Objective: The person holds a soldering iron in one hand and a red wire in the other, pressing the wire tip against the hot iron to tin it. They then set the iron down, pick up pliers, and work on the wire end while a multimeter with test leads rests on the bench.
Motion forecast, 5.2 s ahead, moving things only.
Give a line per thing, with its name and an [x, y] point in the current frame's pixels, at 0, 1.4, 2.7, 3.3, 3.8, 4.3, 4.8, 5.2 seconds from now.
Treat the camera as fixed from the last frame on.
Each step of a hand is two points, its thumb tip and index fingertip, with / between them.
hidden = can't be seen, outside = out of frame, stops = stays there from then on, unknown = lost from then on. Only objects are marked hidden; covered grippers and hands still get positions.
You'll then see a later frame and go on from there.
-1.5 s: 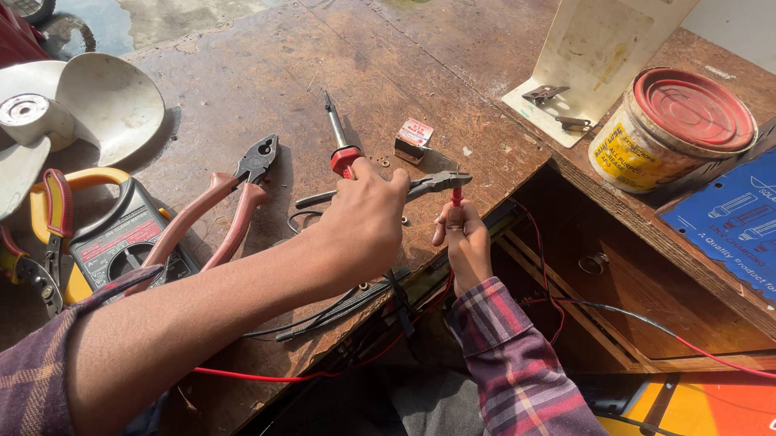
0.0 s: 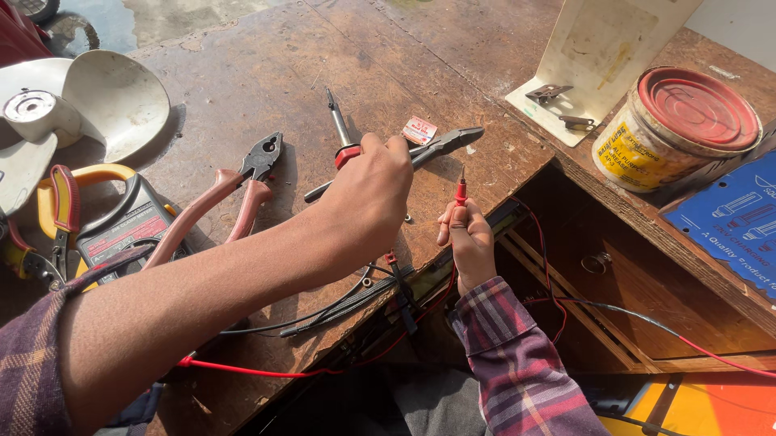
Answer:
dark grey-handled cutting pliers: [422, 154] [437, 164] [438, 162] [420, 154] [429, 170] [436, 190] [449, 169] [438, 175]
red test probe with lead: [461, 203] [462, 207] [459, 222] [454, 221] [456, 216] [455, 223] [466, 215] [460, 220]
left hand: [382, 207]/[385, 172] [398, 202]/[404, 169] [393, 187]/[403, 155] [380, 195]/[391, 162] [386, 193]/[397, 164] [395, 192]/[409, 165] [403, 184]/[418, 154] [394, 177]/[409, 148]
right hand: [457, 203]/[448, 220] [459, 207]/[450, 224] [455, 216]/[448, 228] [450, 217]/[447, 225] [450, 217]/[452, 232] [452, 233]/[458, 238] [457, 228]/[462, 233] [457, 231]/[461, 229]

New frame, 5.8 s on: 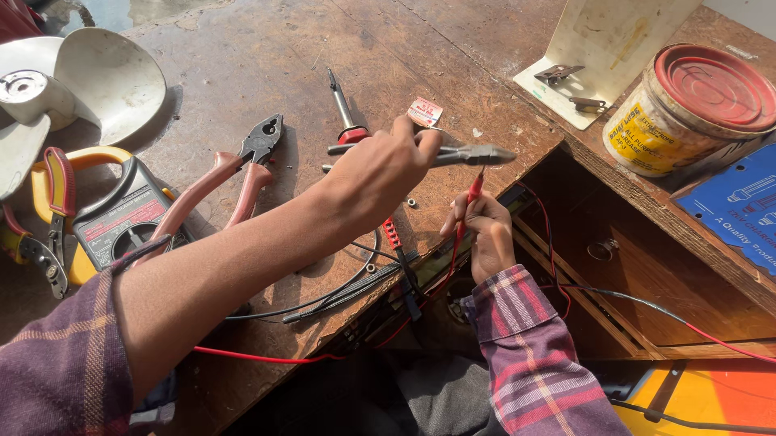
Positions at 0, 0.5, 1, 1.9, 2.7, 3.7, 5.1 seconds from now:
dark grey-handled cutting pliers: [446, 155] [443, 112] [438, 156] [436, 164] [430, 88] [403, 74] [428, 152]
red test probe with lead: [470, 201] [468, 199] [467, 200] [460, 209] [458, 200] [447, 172] [453, 185]
left hand: [402, 155]/[414, 129] [396, 146]/[406, 115] [395, 163]/[403, 134] [390, 156]/[399, 130] [394, 140]/[392, 126] [371, 127]/[366, 113] [391, 165]/[392, 149]
right hand: [463, 212]/[469, 218] [463, 196]/[462, 208] [462, 205]/[464, 206] [455, 210]/[455, 217] [452, 208]/[456, 209] [454, 174]/[441, 190] [450, 196]/[448, 204]

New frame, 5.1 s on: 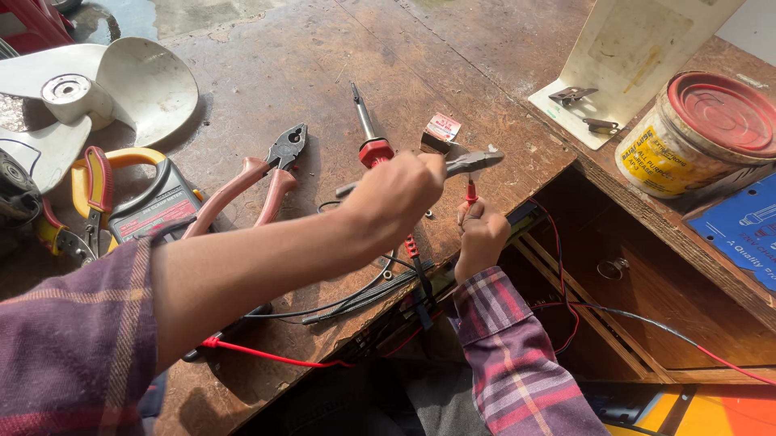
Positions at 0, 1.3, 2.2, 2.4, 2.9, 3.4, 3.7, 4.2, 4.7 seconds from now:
dark grey-handled cutting pliers: [449, 168] [305, 193] stops
red test probe with lead: [470, 201] [475, 233] [468, 219] [455, 218] [460, 142] [474, 127] [468, 142] [466, 139] [459, 141]
left hand: [412, 180]/[414, 163] [296, 207]/[300, 189] [360, 249]/[383, 208] [449, 271]/[457, 255] [467, 162]/[459, 144] [466, 138]/[470, 129] [461, 147]/[467, 138] [463, 154]/[466, 150] [461, 152]/[462, 151]
right hand: [467, 213]/[464, 221] [464, 228]/[460, 236] [470, 208]/[449, 212] [466, 209]/[454, 214] [483, 200]/[452, 219] [491, 194]/[460, 216] [493, 189]/[461, 213] [495, 195]/[464, 212] [494, 186]/[463, 209]

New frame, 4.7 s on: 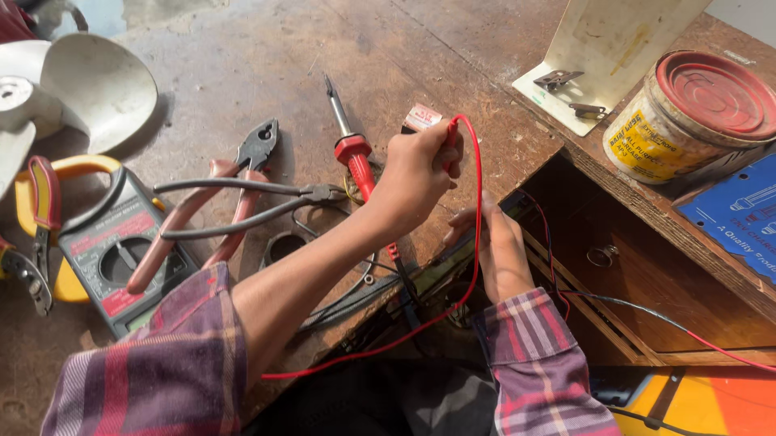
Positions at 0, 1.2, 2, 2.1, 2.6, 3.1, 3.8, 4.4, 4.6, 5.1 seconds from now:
red test probe with lead: [450, 143] [458, 147] [436, 158] [428, 146] [444, 178] [449, 188] [453, 195] [454, 136] [446, 125] [464, 142]
left hand: [452, 155]/[454, 155] [460, 170]/[462, 160] [437, 155]/[442, 144] [431, 149]/[436, 140] [439, 164]/[445, 149] [439, 154]/[445, 160] [447, 171]/[449, 164] [455, 145]/[456, 142] [455, 134]/[453, 137] [504, 61]/[480, 115]
right hand: [491, 193]/[456, 220] [510, 215]/[477, 238] [507, 215]/[473, 240] [507, 216]/[474, 238] [494, 222]/[464, 229] [476, 232]/[466, 235] [475, 232]/[467, 229] [476, 221]/[465, 224] [474, 218]/[463, 221] [470, 210]/[458, 212]

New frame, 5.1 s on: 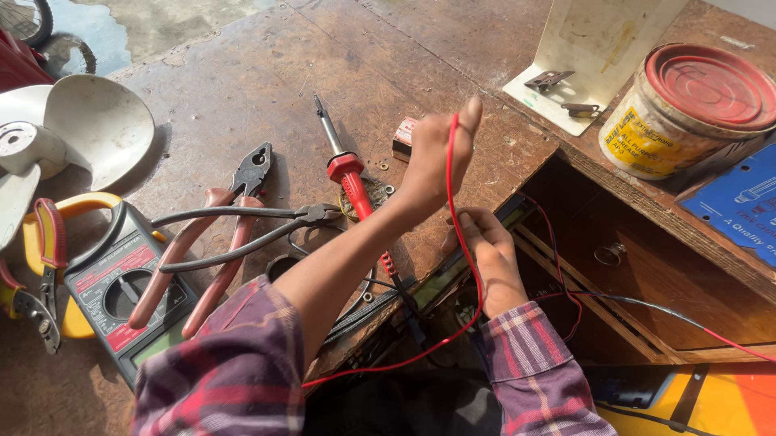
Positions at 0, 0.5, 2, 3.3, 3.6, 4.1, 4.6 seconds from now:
red test probe with lead: [450, 151] [450, 140] [429, 205] [431, 139] [405, 160] [400, 150] [275, 68]
left hand: [482, 68]/[464, 123] [480, 105]/[456, 145] [411, 119]/[418, 153] [487, 177]/[479, 149] [419, 195]/[422, 181] [409, 196]/[423, 187] [286, 116]/[310, 104]
right hand: [464, 217]/[451, 220] [462, 213]/[452, 216] [441, 233]/[442, 223] [496, 207]/[436, 222] [467, 208]/[436, 213] [436, 218]/[427, 223] [498, 302]/[490, 300]

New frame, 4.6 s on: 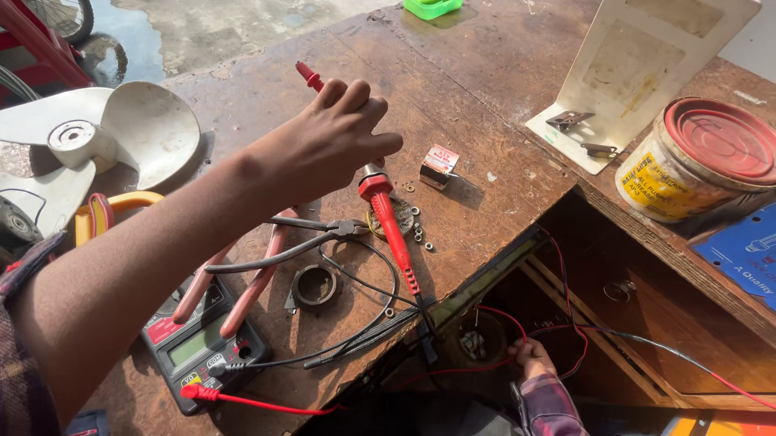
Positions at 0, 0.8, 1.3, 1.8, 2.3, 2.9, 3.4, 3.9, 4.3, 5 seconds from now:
red test probe with lead: [337, 102] [469, 267] [479, 235] [460, 217] [468, 196] [459, 206] [461, 221] [460, 226] [459, 229] [450, 232]
left hand: [358, 151]/[382, 144] [529, 326]/[505, 295] [477, 275]/[482, 269] [456, 248]/[453, 245] [469, 230]/[485, 221] [466, 247]/[498, 232] [420, 220]/[436, 198] [435, 219]/[444, 212] [438, 230]/[440, 224] [411, 253]/[426, 231]
right hand: [517, 332]/[510, 329] [564, 327]/[557, 334] [524, 312]/[511, 317] [484, 256]/[475, 238] [472, 241]/[478, 216] [477, 249]/[480, 218] [476, 241]/[470, 243] [471, 241]/[466, 238] [461, 236]/[457, 230] [460, 238]/[457, 233]

